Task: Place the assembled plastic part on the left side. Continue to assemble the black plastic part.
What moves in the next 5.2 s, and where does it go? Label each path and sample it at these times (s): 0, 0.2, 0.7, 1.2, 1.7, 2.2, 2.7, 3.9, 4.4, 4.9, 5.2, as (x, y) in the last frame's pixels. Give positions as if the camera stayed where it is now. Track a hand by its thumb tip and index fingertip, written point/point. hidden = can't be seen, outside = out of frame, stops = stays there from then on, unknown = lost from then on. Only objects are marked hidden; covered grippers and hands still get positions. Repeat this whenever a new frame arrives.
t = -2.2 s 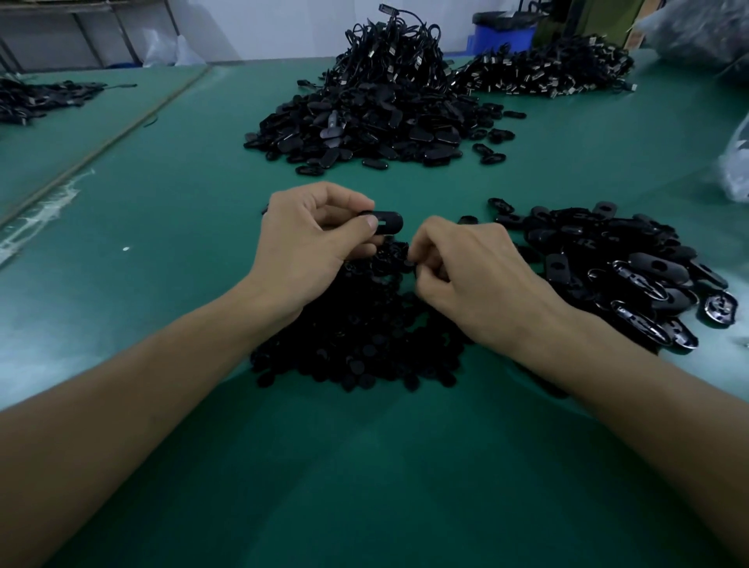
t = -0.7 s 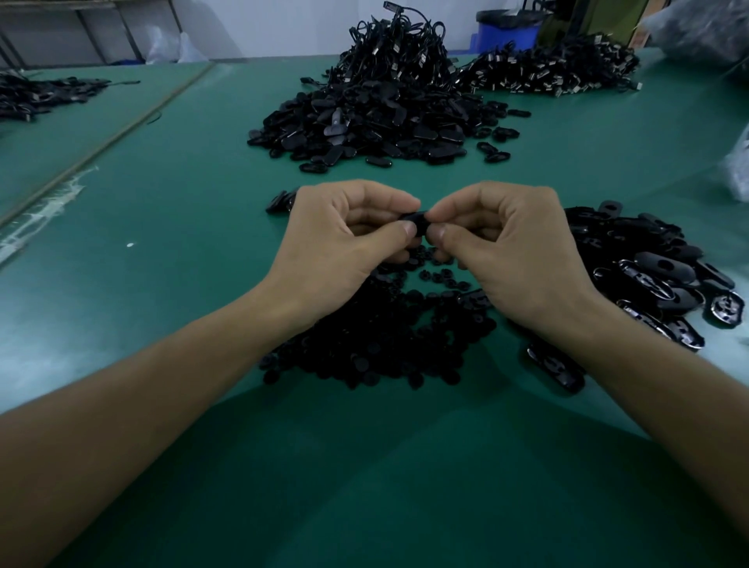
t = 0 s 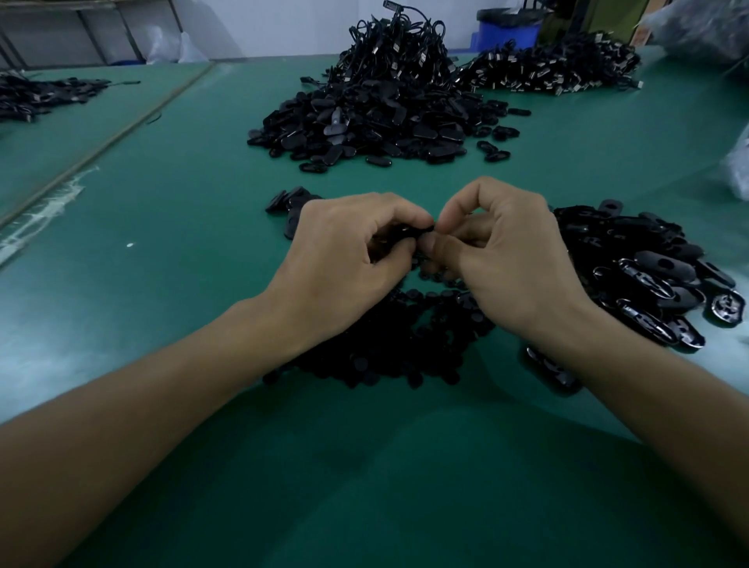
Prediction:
black oval plastic shell: (400, 234) (394, 237) (405, 238) (406, 232) (400, 237) (308, 188) (310, 202) hidden hidden hidden hidden
pile of black oval plastic shells: (623, 278) (623, 278) (623, 278) (623, 278) (623, 278) (625, 308) (588, 300) (565, 299) (558, 301) (559, 297) (557, 308)
left hand: (403, 235)/(422, 215) (395, 235)/(410, 223) (415, 252)/(414, 205) (412, 249)/(404, 218) (404, 252)/(403, 220) (303, 200)/(306, 175) (310, 208)/(301, 197) (320, 214)/(311, 202) stops
right hand: (418, 237)/(437, 229) (418, 237)/(426, 230) (418, 237)/(419, 232) (415, 240)/(422, 237) (409, 243)/(414, 246) (466, 216)/(500, 195) (530, 202)/(585, 208) (523, 170)/(555, 177) (516, 160)/(533, 201) (584, 191)/(614, 223) (511, 195)/(527, 212)

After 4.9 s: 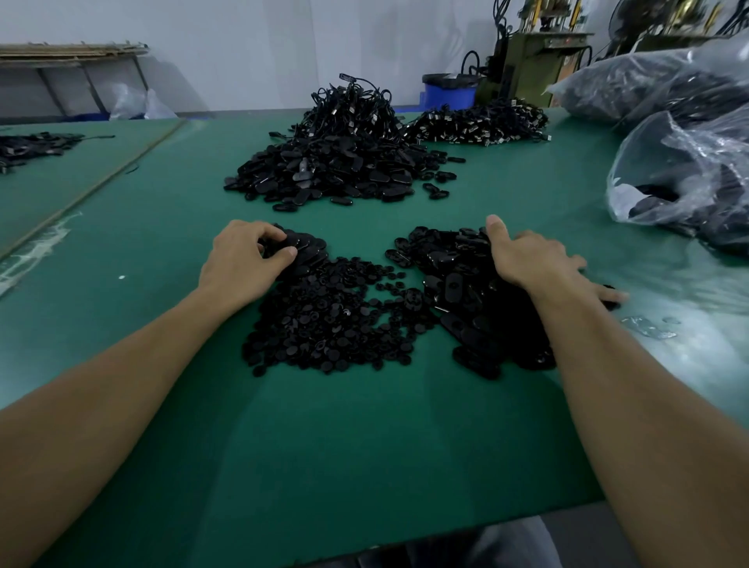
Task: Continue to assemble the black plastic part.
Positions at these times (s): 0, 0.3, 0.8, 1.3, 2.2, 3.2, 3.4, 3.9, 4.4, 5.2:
black oval plastic shell: hidden hidden hidden (422, 215) (369, 245) (345, 237) (345, 238) (360, 239) (359, 236) (357, 232)
pile of black oval plastic shells: (482, 295) (475, 299) (477, 268) stops
small round black button: hidden hidden hidden hidden hidden hidden (378, 262) (374, 232) stops
left hand: (295, 248)/(285, 240) (294, 247)/(285, 238) (301, 250)/(286, 236) (290, 236)/(289, 223) (352, 245)/(359, 236) (334, 238)/(340, 226) (334, 241)/(340, 226) (349, 242)/(355, 224) (352, 239)/(356, 223) (347, 236)/(350, 220)
right hand: (498, 219)/(527, 243) (445, 223)/(462, 237) (424, 240)/(428, 236) (426, 203)/(418, 215) (384, 241)/(379, 243) (384, 257)/(381, 262) (380, 255)/(379, 260) (370, 238)/(372, 231) stops

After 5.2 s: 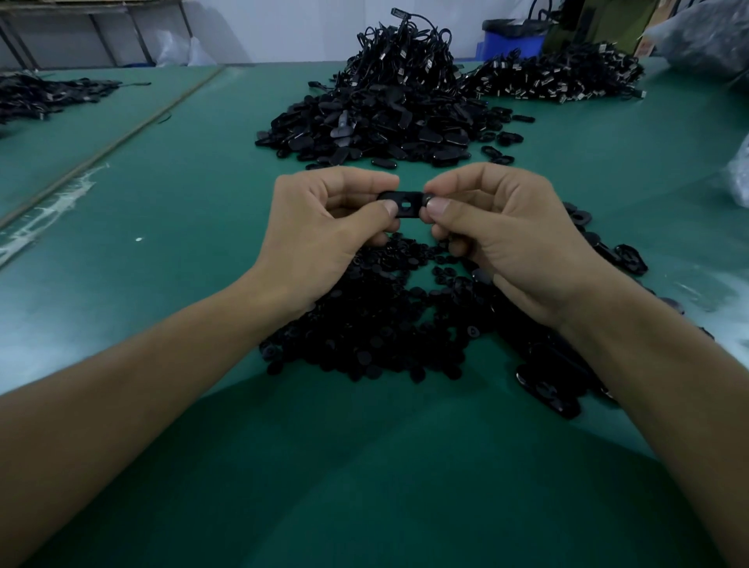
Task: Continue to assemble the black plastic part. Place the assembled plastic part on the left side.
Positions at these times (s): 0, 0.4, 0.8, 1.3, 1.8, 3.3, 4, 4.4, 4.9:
black oval plastic shell: (404, 204) (401, 203) (401, 198) (409, 205) (408, 211) (402, 227) (405, 231) (404, 233) (319, 190)
left hand: (391, 207)/(397, 188) (389, 206)/(394, 184) (389, 204)/(395, 185) (395, 210)/(402, 188) (405, 215)/(407, 194) (404, 239)/(404, 210) (407, 244)/(407, 227) (404, 247)/(407, 233) (311, 197)/(315, 171)
right hand: (425, 210)/(428, 196) (427, 206)/(418, 188) (425, 205)/(425, 194) (426, 200)/(429, 195) (418, 208)/(413, 200) (416, 228)/(412, 218) (415, 234)/(422, 235) (413, 238)/(421, 238) (477, 240)/(468, 227)

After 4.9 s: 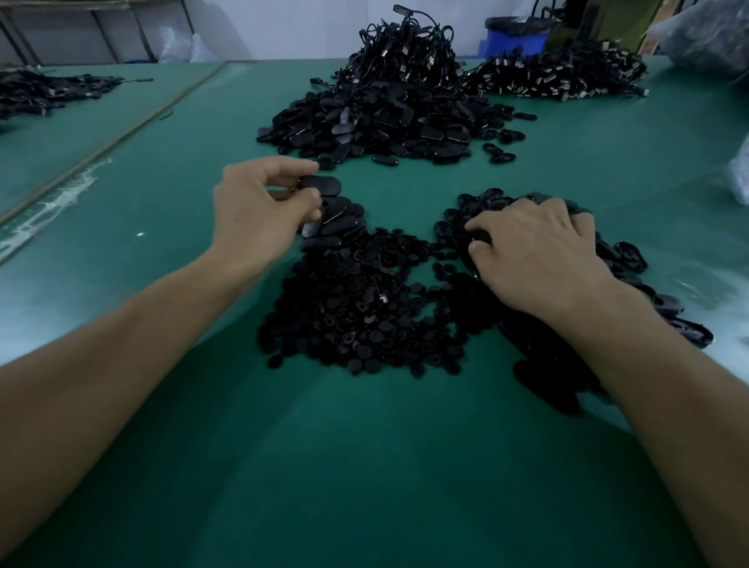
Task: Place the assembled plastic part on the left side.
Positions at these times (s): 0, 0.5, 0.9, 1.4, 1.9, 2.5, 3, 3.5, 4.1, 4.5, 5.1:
black oval plastic shell: hidden hidden (468, 201) (411, 214) (410, 211) (386, 204) (389, 207) (388, 211) (390, 214) (400, 209) (404, 207)
small round black button: hidden hidden hidden hidden hidden hidden hidden (413, 235) (420, 224) (422, 211) hidden
left hand: (312, 193)/(316, 167) (321, 211)/(312, 199) (337, 191)/(341, 189) (396, 209)/(397, 214) (401, 214)/(400, 197) (374, 207)/(377, 194) (375, 209)/(378, 197) (377, 214)/(380, 202) (379, 216)/(383, 205) (388, 211)/(392, 198) (392, 216)/(398, 195)
right hand: (477, 236)/(468, 223) (474, 233)/(487, 244) (471, 193)/(471, 190) (418, 211)/(417, 191) (423, 203)/(424, 209) (405, 276)/(401, 273) (417, 223)/(419, 236) (416, 236)/(411, 234) (415, 230)/(413, 212) (421, 224)/(418, 203) (425, 212)/(416, 205)

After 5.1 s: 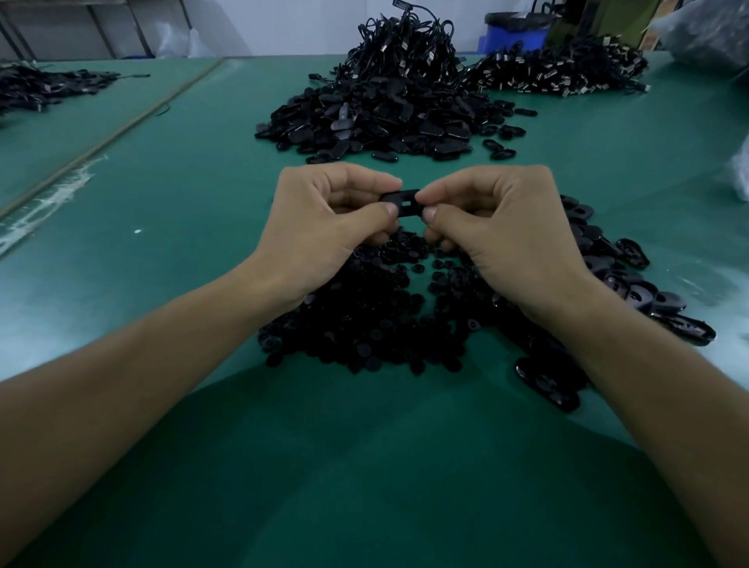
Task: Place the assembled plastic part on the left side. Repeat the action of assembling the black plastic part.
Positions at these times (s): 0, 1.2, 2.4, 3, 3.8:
black oval plastic shell: (405, 204) (397, 221) (407, 218) (398, 214) (323, 199)
left hand: (392, 212)/(398, 191) (397, 227)/(406, 211) (404, 230)/(406, 216) (388, 220)/(388, 207) (323, 203)/(310, 193)
right hand: (426, 209)/(416, 202) (422, 226)/(414, 225) (416, 224)/(424, 221) (429, 205)/(413, 196) (477, 225)/(478, 226)

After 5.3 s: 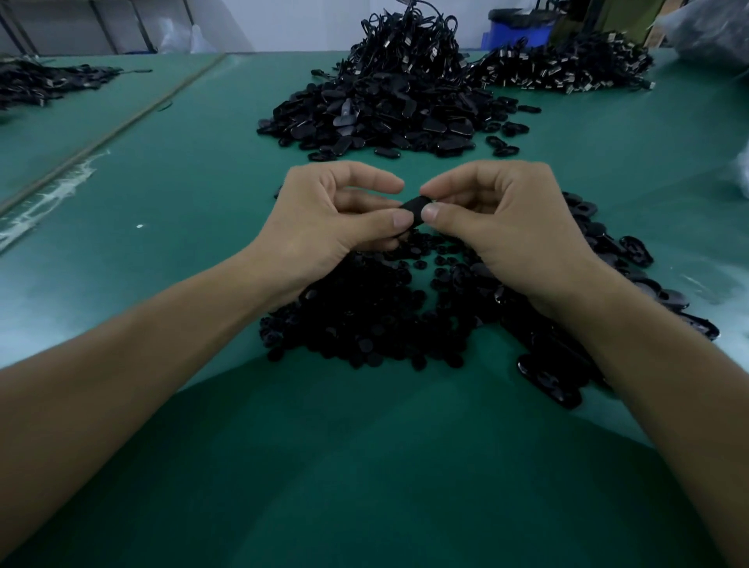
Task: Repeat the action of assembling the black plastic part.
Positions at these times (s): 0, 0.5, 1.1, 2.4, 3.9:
black oval plastic shell: (414, 211) (398, 192) (399, 194) (385, 190) (383, 196)
left hand: (406, 223)/(399, 194) (381, 200)/(388, 188) (385, 213)/(392, 190) (377, 191)/(374, 176) (373, 196)/(370, 188)
right hand: (423, 209)/(422, 196) (430, 221)/(421, 205) (410, 256)/(409, 254) (409, 254)/(396, 245) (422, 219)/(417, 205)

